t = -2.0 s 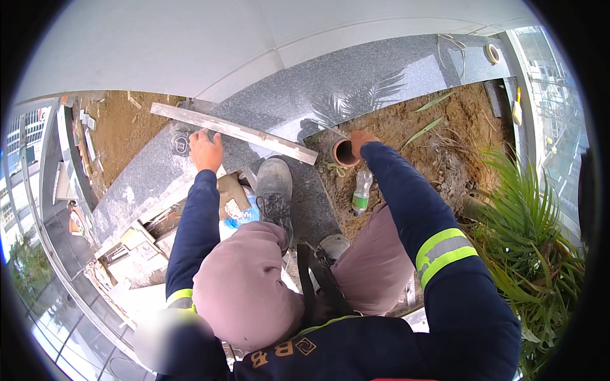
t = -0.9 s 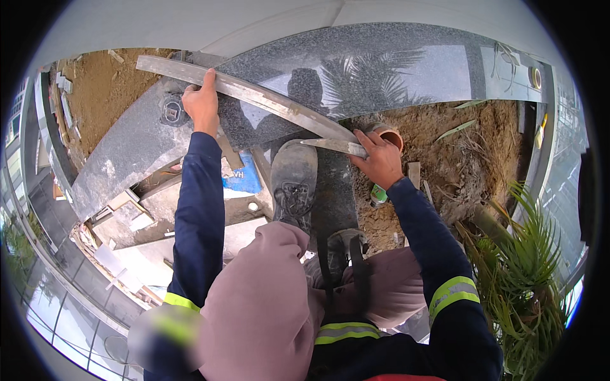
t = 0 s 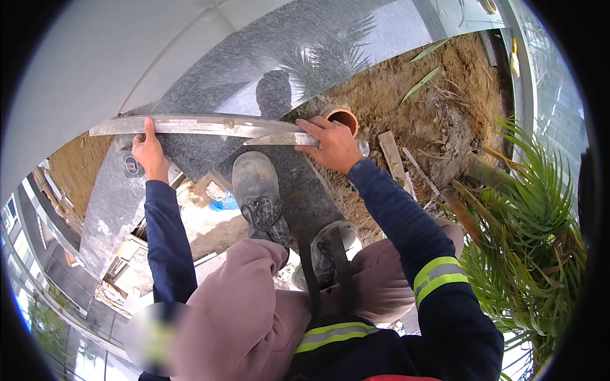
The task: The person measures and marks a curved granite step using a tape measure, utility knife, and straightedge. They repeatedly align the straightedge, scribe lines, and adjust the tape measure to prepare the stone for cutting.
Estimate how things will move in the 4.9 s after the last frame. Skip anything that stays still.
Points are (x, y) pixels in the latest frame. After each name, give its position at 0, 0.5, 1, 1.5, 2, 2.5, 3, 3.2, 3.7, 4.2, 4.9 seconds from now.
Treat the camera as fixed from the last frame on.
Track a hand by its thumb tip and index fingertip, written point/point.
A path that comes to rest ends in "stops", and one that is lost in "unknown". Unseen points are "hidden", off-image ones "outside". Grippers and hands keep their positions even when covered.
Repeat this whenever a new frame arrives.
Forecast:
pointed metal knife: (280, 139) (279, 137) (279, 141) (281, 140) (282, 139) (282, 139) (288, 141) (288, 142) (290, 143) stops
left hand: (147, 119)/(151, 128) (144, 119)/(149, 129) (143, 119)/(146, 129) (147, 117)/(147, 128) (147, 118)/(149, 129) (147, 119)/(148, 127) (145, 124)/(148, 126) (146, 122)/(148, 126) (156, 127)/(142, 135) (212, 129)/(161, 124) (216, 128)/(163, 123)
right hand: (299, 149)/(299, 122) (297, 147)/(298, 120) (296, 149)/(297, 122) (299, 147)/(300, 121) (299, 146)/(300, 121) (300, 146)/(299, 121) (305, 145)/(303, 121) (306, 145)/(303, 121) (309, 146)/(304, 121) stops

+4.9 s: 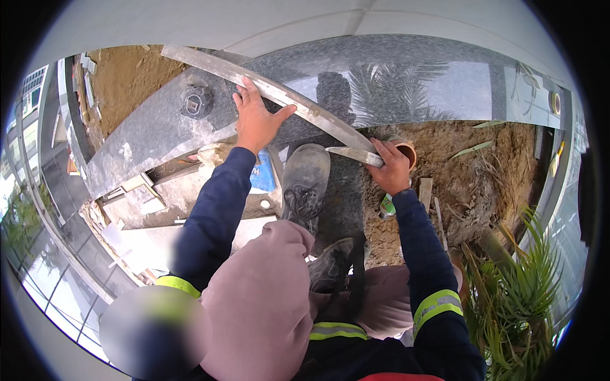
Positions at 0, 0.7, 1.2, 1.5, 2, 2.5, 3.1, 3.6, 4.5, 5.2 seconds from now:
long metal straightedge: (274, 91) (261, 80) (286, 90) (278, 88) (265, 85) (276, 89) (268, 85) (278, 87) (276, 87) (255, 81)
pointed metal knife: (355, 154) (367, 157) (378, 159) (384, 160) hidden hidden hidden (403, 164) hidden (323, 107)
left hand: (294, 109)/(243, 80) (291, 106)/(260, 81) (298, 103)/(249, 75) unknown
right hand: (368, 163)/(372, 139) (302, 106)/(288, 80) (413, 190)/(402, 168) (409, 174)/(392, 158) (332, 122)/(312, 90) (341, 128)/(326, 109) (310, 110)/(288, 83) (411, 173)/(393, 156) (391, 152)/(373, 132) (339, 146)/(345, 111)

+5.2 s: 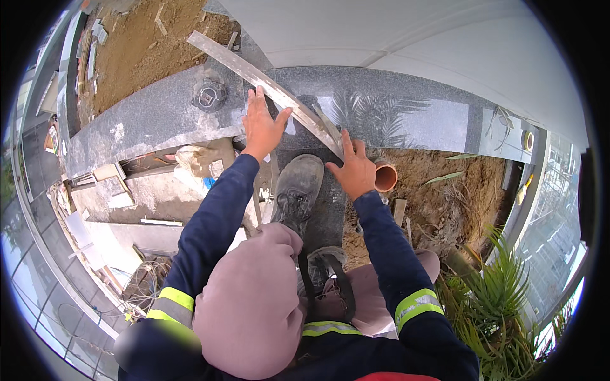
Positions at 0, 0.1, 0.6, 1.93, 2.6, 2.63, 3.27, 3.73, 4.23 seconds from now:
long metal straightedge: (273, 90) (275, 87) (279, 88) (439, 215) (410, 224) (411, 225) (409, 221) (409, 218) (416, 225)
pointed metal knife: (327, 124) (329, 122) (338, 127) hidden hidden hidden (389, 234) (390, 234) (401, 235)
left hand: (291, 110)/(256, 87) (284, 102)/(251, 87) (313, 106)/(289, 110) (290, 154)/(287, 141) (241, 137)/(234, 138) (240, 135)/(233, 136) (238, 120)/(228, 117) (242, 124)/(228, 117) (236, 128)/(215, 118)
right hand: (335, 160)/(346, 131) (338, 158)/(348, 135) (341, 157)/(352, 141) (402, 269)/(410, 266) (386, 266)/(392, 263) (385, 266)/(391, 263) (382, 249)/(386, 246) (381, 248)/(383, 247) (388, 250)/(393, 248)

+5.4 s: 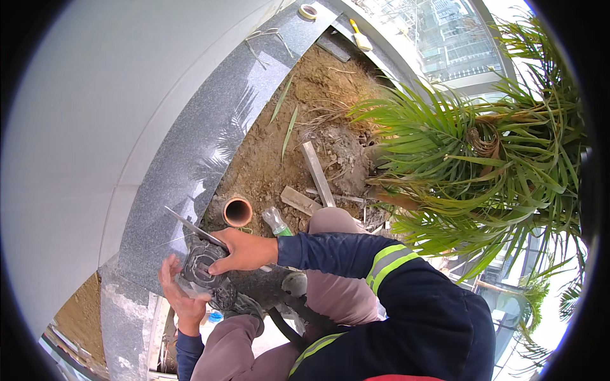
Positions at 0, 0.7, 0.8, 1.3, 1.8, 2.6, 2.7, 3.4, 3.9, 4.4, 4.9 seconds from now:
pointed metal knife: (197, 230) (311, 58) (349, 72) (465, 174) (460, 42) (414, 38) (406, 48) (376, 55) (371, 44) stops
black tape measure: (203, 267) (258, 34) (286, 53) (382, 227) (441, 55) (405, 44) (401, 55) (380, 61) (378, 52) stops
left hand: (209, 292)/(167, 260) (68, 123)/(59, 88) unknown
right hand: (212, 271)/(207, 256) (299, 14)/(287, 42) (341, 25)/(329, 50) (457, 191)/(433, 185) (456, 44)/(454, 57) (411, 42)/(409, 47) (404, 54)/(404, 58) (384, 63)/(379, 56) (354, 76)/(354, 75) (340, 64)/(335, 59) (339, 70)/(335, 61)

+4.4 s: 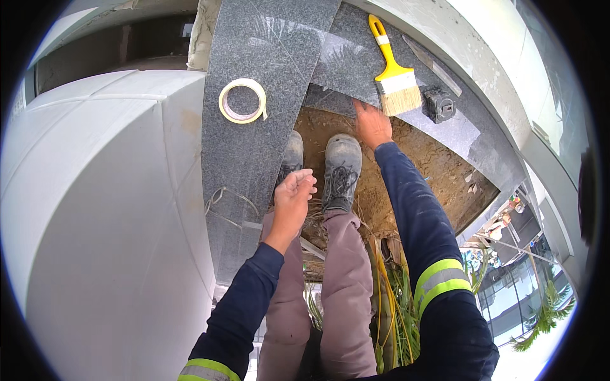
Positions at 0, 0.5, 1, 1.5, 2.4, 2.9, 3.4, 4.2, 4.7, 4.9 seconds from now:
small granite offcut block: (333, 101) (331, 104) (334, 102) (338, 102) (361, 131) (362, 143) (310, 86) (322, 98) (327, 103) (321, 102)
long polished granite slab: (243, 157) (243, 157) (243, 157) (243, 150) (243, 150) (260, 152) (244, 152) (257, 162) (262, 162) (253, 163)
left hand: (310, 176)/(312, 172) (310, 189)/(311, 184) (251, 161)/(285, 151) (250, 162)/(280, 132) (250, 161)/(280, 130) (225, 27)/(216, 35) (222, 26)/(220, 37) (240, 39)/(238, 53) (237, 46)/(236, 58) (233, 46)/(232, 58)
right hand: (360, 117)/(355, 100) (361, 123)/(355, 102) (358, 124)/(363, 102) (360, 123)/(371, 100) (380, 169)/(395, 144) (347, 189)/(359, 167) (281, 124)/(297, 111) (298, 135)/(311, 123) (302, 140)/(315, 127) (294, 136)/(307, 123)

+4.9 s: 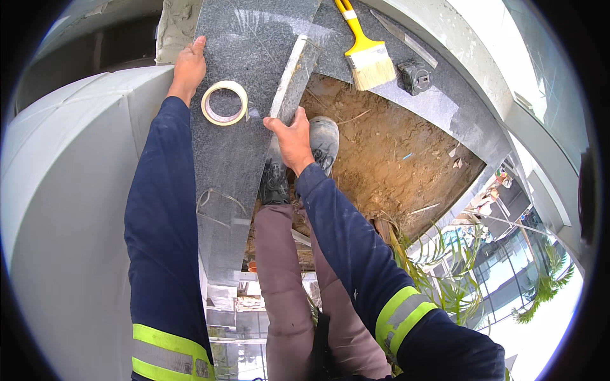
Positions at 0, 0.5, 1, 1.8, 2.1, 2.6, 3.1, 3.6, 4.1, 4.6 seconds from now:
small granite offcut block: (294, 80) (321, 95) (350, 114) (326, 88) (336, 72) (349, 32) (350, 29) (349, 31) hidden hidden
long polished granite slab: (231, 152) (242, 156) (242, 155) (234, 164) (238, 164) stops
left hand: (202, 35)/(203, 48) (228, 45)/(220, 54) (248, 51)/(229, 62) (245, 57)/(228, 62) (243, 59)/(223, 70) (251, 60)/(237, 66) (254, 60)/(239, 66) (255, 62)/(239, 69) (249, 43)/(237, 48) (251, 41)/(241, 45)
right hand: (268, 118)/(282, 105) (300, 132)/(314, 121) (353, 149)/(372, 128) (321, 102)/(344, 93) (339, 92)/(343, 85) (346, 45)/(351, 19) (348, 35)/(343, 4) (355, 39)/(341, 4) (336, 29)/(357, 20) (329, 31)/(355, 18)

